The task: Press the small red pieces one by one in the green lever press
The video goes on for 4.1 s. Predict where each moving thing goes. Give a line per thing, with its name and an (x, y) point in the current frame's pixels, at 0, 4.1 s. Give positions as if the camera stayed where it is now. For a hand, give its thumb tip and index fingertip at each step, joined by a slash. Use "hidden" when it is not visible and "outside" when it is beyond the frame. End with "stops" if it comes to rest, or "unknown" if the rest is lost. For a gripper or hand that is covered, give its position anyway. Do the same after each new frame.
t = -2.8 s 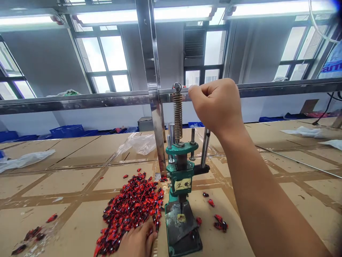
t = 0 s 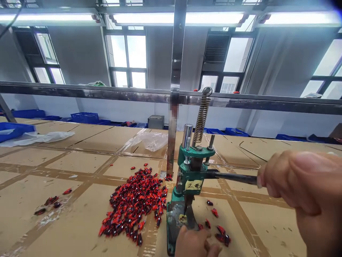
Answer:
left hand: (207, 245)/(206, 240) (156, 234)/(159, 234)

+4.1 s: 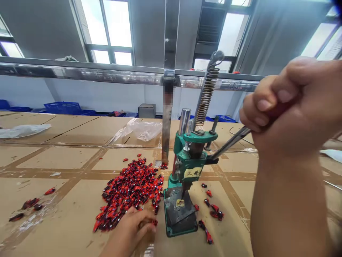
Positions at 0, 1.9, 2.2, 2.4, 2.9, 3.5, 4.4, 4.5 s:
metal press lever with red knob: hidden hidden (290, 193) (276, 143) (293, 144) (298, 151) (308, 146) (305, 145)
small red and black piece: (153, 223) (180, 198) (182, 200) (200, 207) hidden hidden hidden hidden
left hand: (156, 222)/(158, 222) (182, 203)/(180, 201) (183, 203)/(181, 211) (198, 215)/(198, 215) (156, 209)/(157, 210) (157, 206)/(162, 198) (183, 203)/(180, 194) (183, 203)/(182, 195)

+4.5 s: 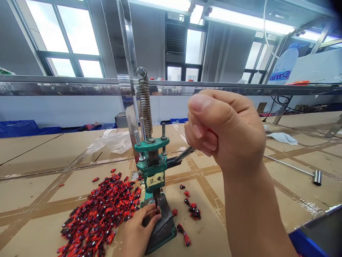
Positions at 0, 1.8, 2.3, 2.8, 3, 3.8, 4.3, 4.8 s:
metal press lever with red knob: (188, 151) (178, 145) (180, 145) (182, 145) (181, 144) (176, 145) (173, 146) (175, 144)
small red and black piece: hidden hidden hidden (154, 211) (154, 211) (164, 213) (170, 215) (169, 214)
right hand: (186, 100)/(206, 137) (184, 114)/(169, 118) (186, 110)/(170, 115) stops

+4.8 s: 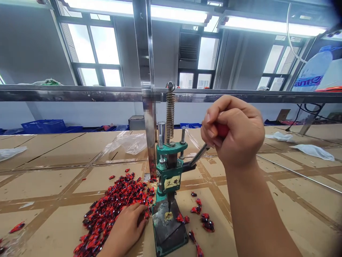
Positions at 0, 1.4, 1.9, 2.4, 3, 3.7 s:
metal press lever with red knob: (203, 150) (212, 152) (216, 185) (226, 213) (209, 160) (214, 158)
left hand: (145, 218)/(150, 212) (173, 216)/(168, 215) (171, 217)/(169, 216) (168, 218)/(169, 219) (197, 224)/(198, 214) (146, 216)/(153, 206)
right hand: (213, 117)/(214, 123) (222, 124)/(223, 133) (244, 214)/(238, 239) (250, 244)/(236, 255) (216, 108)/(225, 141) (219, 109)/(231, 140)

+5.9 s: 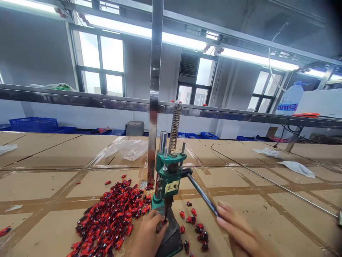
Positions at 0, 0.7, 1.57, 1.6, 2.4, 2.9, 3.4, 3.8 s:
metal press lever with red knob: hidden (204, 156) (205, 155) (205, 155) (211, 178) (200, 209) (215, 165) (215, 164)
left hand: (162, 223)/(164, 224) (142, 208)/(141, 208) (168, 225)/(162, 220) (169, 226)/(162, 221) (172, 224)/(164, 222) (163, 222)/(164, 224) unknown

